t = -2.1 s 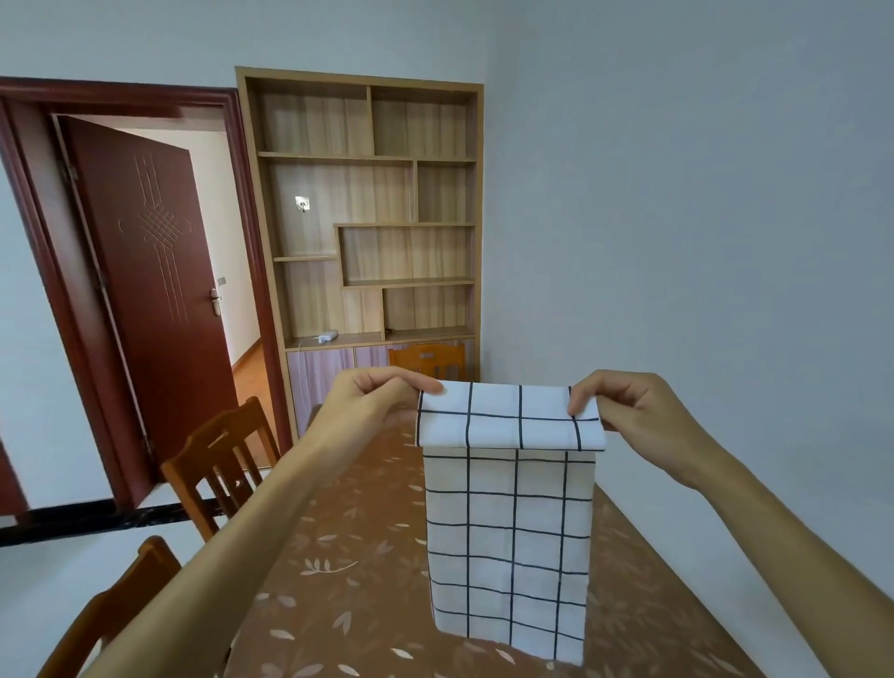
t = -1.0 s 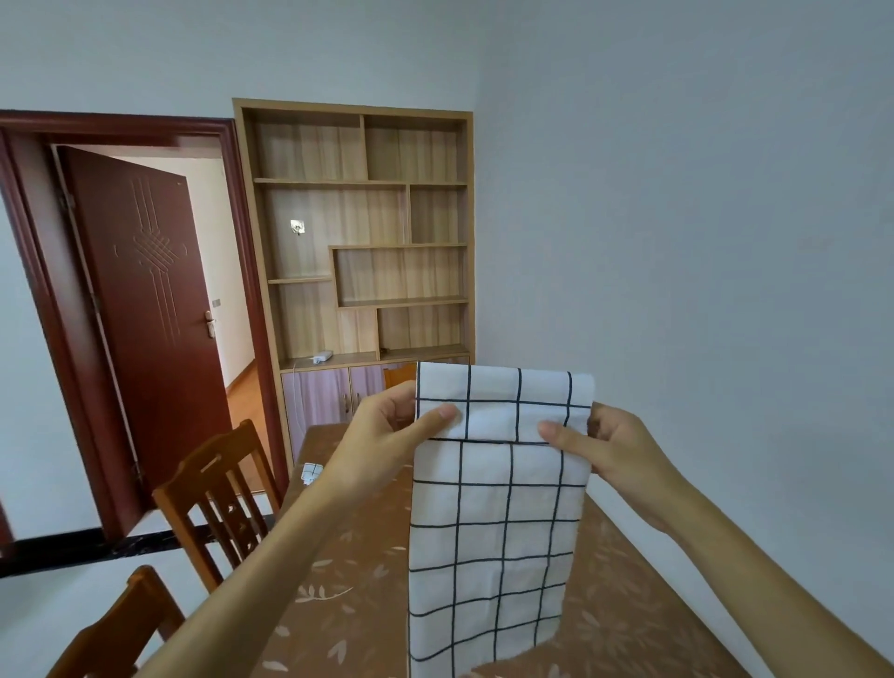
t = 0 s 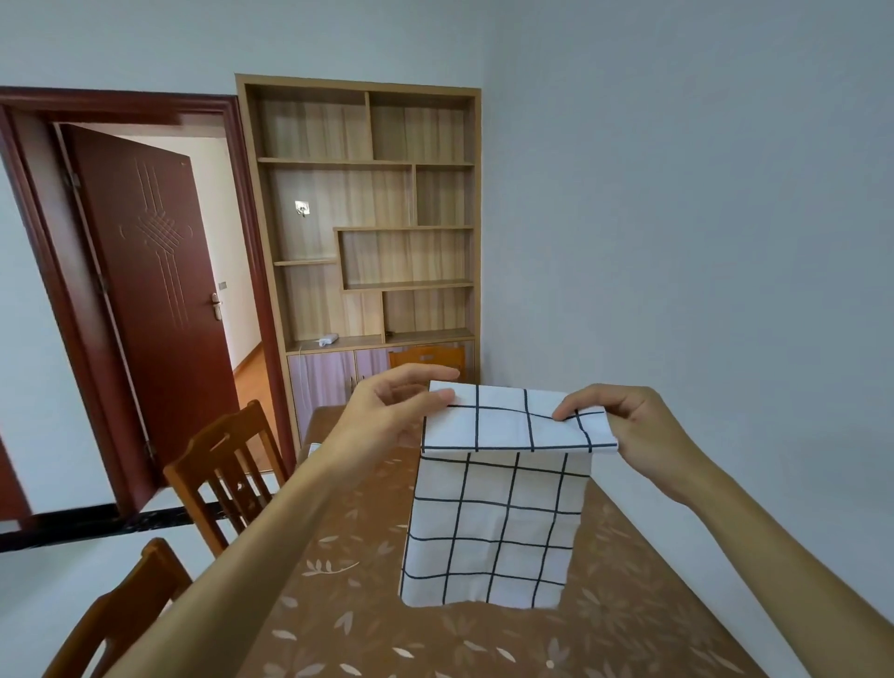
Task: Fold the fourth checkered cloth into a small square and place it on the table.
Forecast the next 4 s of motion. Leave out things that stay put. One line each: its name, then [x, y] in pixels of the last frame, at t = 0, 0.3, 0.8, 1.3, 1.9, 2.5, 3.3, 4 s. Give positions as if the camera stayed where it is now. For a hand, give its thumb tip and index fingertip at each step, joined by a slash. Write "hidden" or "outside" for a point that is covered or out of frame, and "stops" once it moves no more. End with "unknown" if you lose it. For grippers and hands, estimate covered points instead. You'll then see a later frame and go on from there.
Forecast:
white checkered cloth: [500, 489] [499, 476] [508, 475] [510, 479] [516, 477] [510, 467] [523, 466] [513, 480]
left hand: [448, 388]/[459, 375] [441, 389]/[440, 363] [454, 426]/[462, 406] [440, 427]/[450, 401] [446, 420]/[459, 414] [444, 429]/[451, 411] [455, 451]/[464, 440] [495, 468]/[505, 473]
right hand: [584, 419]/[556, 420] [603, 364]/[555, 378] [556, 410]/[549, 395] [558, 425]/[544, 413] [577, 414]/[555, 407] [546, 442]/[539, 420] [582, 433]/[570, 440] [519, 487]/[508, 470]

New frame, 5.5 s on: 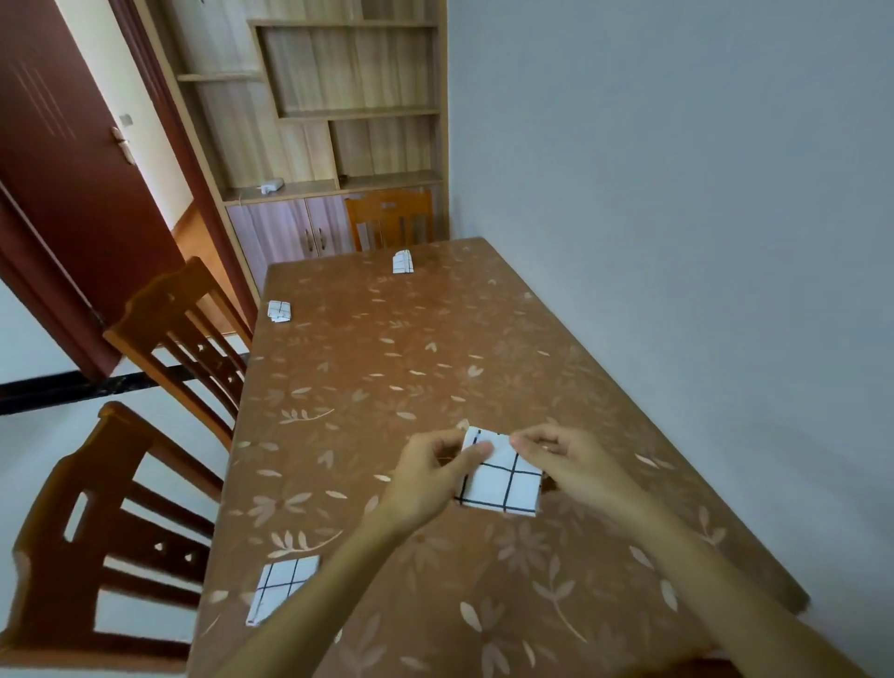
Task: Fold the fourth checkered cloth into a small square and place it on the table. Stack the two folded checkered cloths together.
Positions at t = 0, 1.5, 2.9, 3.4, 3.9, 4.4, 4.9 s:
white checkered cloth: [500, 472] [531, 604] [558, 659] [558, 653] [572, 647] stops
left hand: [484, 444]/[493, 455] [515, 626]/[509, 586] outside/[545, 648] [540, 675]/[527, 616] [377, 672]/[379, 636] [267, 622]/[283, 589] [253, 672]/[271, 599]
right hand: [512, 438]/[503, 446] [540, 605]/[548, 563] [573, 652]/[552, 600] [560, 664]/[577, 618] [473, 622]/[466, 582] [311, 629]/[309, 589] [278, 638]/[301, 613]

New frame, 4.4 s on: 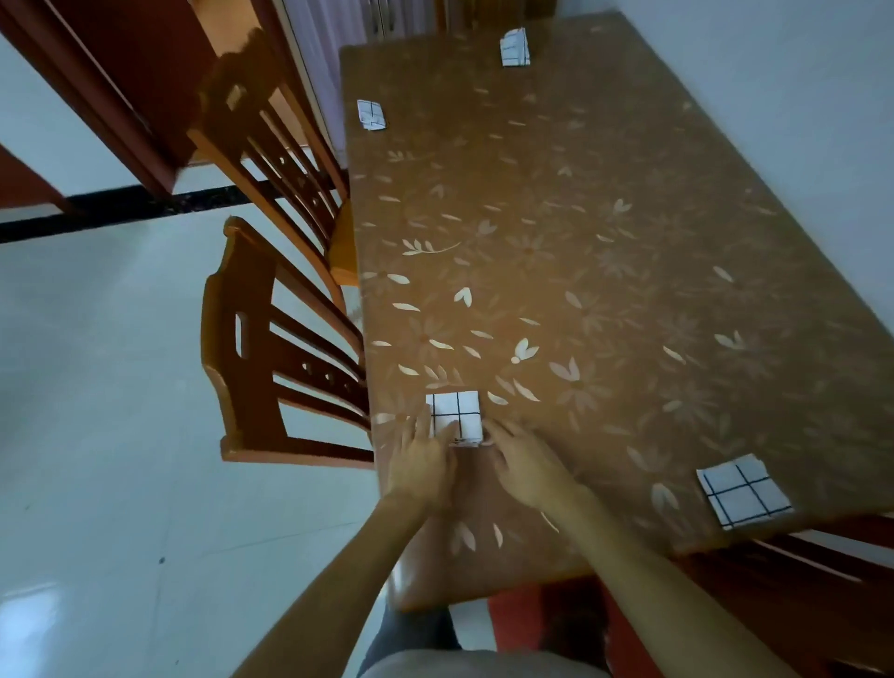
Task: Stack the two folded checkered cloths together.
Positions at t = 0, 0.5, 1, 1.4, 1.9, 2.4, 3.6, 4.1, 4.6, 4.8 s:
white checkered cloth: [454, 418] [441, 411] [406, 363] [410, 366] [403, 358] [403, 358] hidden hidden hidden hidden
left hand: [451, 444]/[455, 416] [429, 476]/[434, 421] [403, 380]/[410, 350] [403, 383]/[395, 349] [299, 339]/[312, 332] [42, 279]/[66, 264] [151, 32]/[169, 30] [265, 41]/[280, 43] [352, 103]/[372, 97] [356, 113]/[376, 108]
right hand: [494, 454]/[482, 419] [455, 455]/[464, 435] [422, 385]/[421, 359] [432, 398]/[436, 358] [345, 342]/[343, 333] [107, 275]/[124, 254] [184, 47]/[198, 40] [281, 47]/[285, 48] [366, 109]/[373, 111] [362, 136]/[375, 132]

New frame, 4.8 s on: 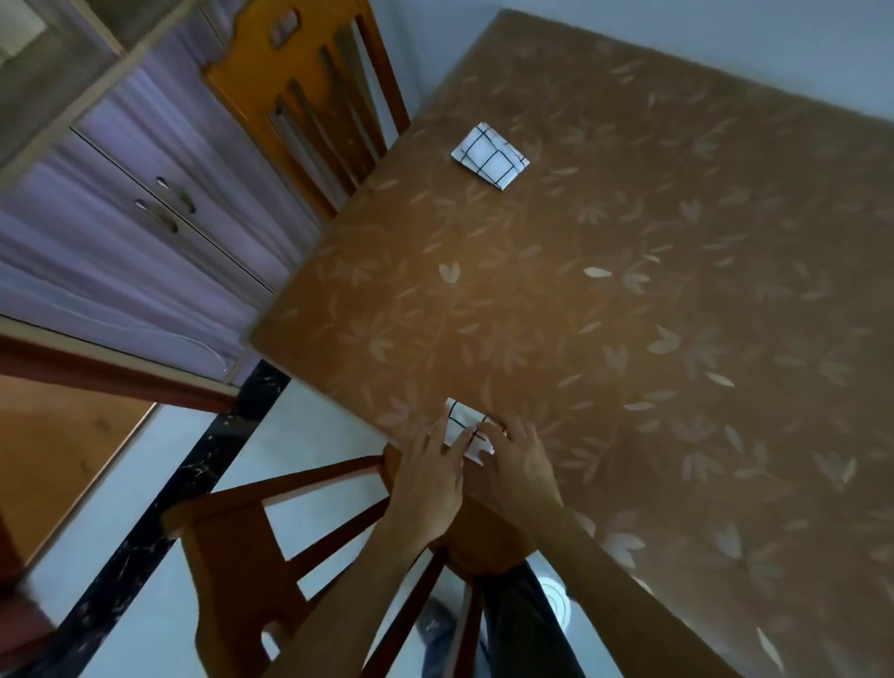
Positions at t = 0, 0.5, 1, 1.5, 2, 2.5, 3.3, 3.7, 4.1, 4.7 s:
white checkered cloth: [471, 429] [470, 445] [472, 449] [472, 449] [472, 449] [472, 449] [472, 449] hidden hidden hidden
white checkered cloth: [490, 155] [490, 155] [490, 155] [490, 155] [490, 155] [490, 155] [490, 155] [499, 165] [462, 172] [438, 151]
left hand: [464, 461]/[472, 421] [470, 501]/[470, 435] [327, 556]/[338, 511] outside outside [133, 236]/[157, 230] [382, 126]/[404, 129] [485, 137]/[496, 139] [463, 150]/[458, 143] [444, 124]/[449, 113]
right hand: [479, 467]/[478, 440] [470, 499]/[485, 448] [417, 553]/[401, 502] [20, 615]/[62, 548] outside/[37, 345] [156, 249]/[193, 232] [395, 168]/[410, 166] [496, 161]/[512, 157] [464, 166]/[477, 154] [454, 129]/[457, 118]

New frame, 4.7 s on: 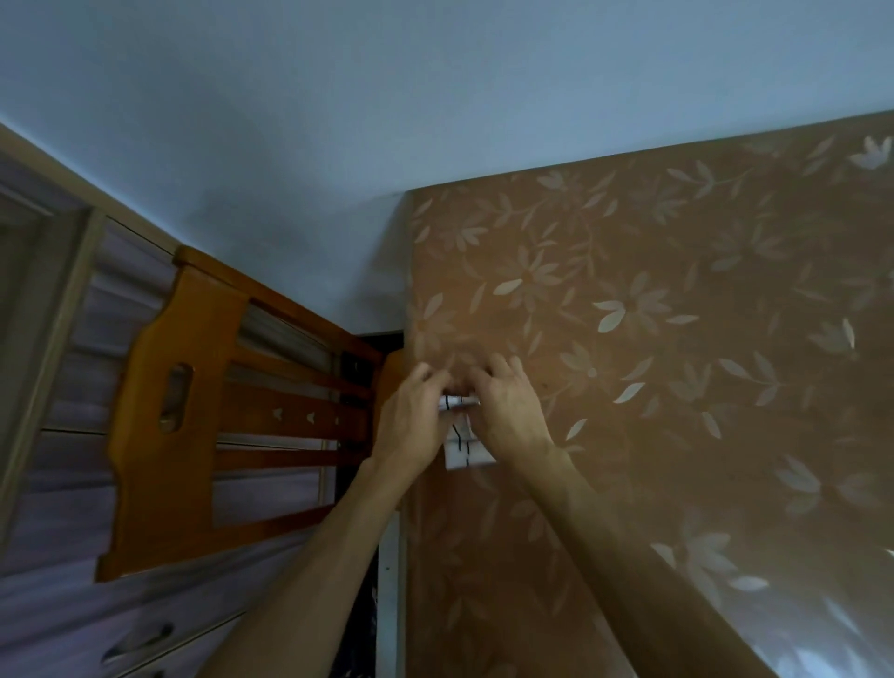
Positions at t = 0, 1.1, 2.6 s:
white checkered cloth: [465, 432] [455, 406] [458, 423]
left hand: [460, 406]/[457, 388] [455, 429]/[445, 401] [448, 455]/[447, 410]
right hand: [474, 403]/[468, 386] [474, 440]/[477, 404] [466, 472]/[462, 423]

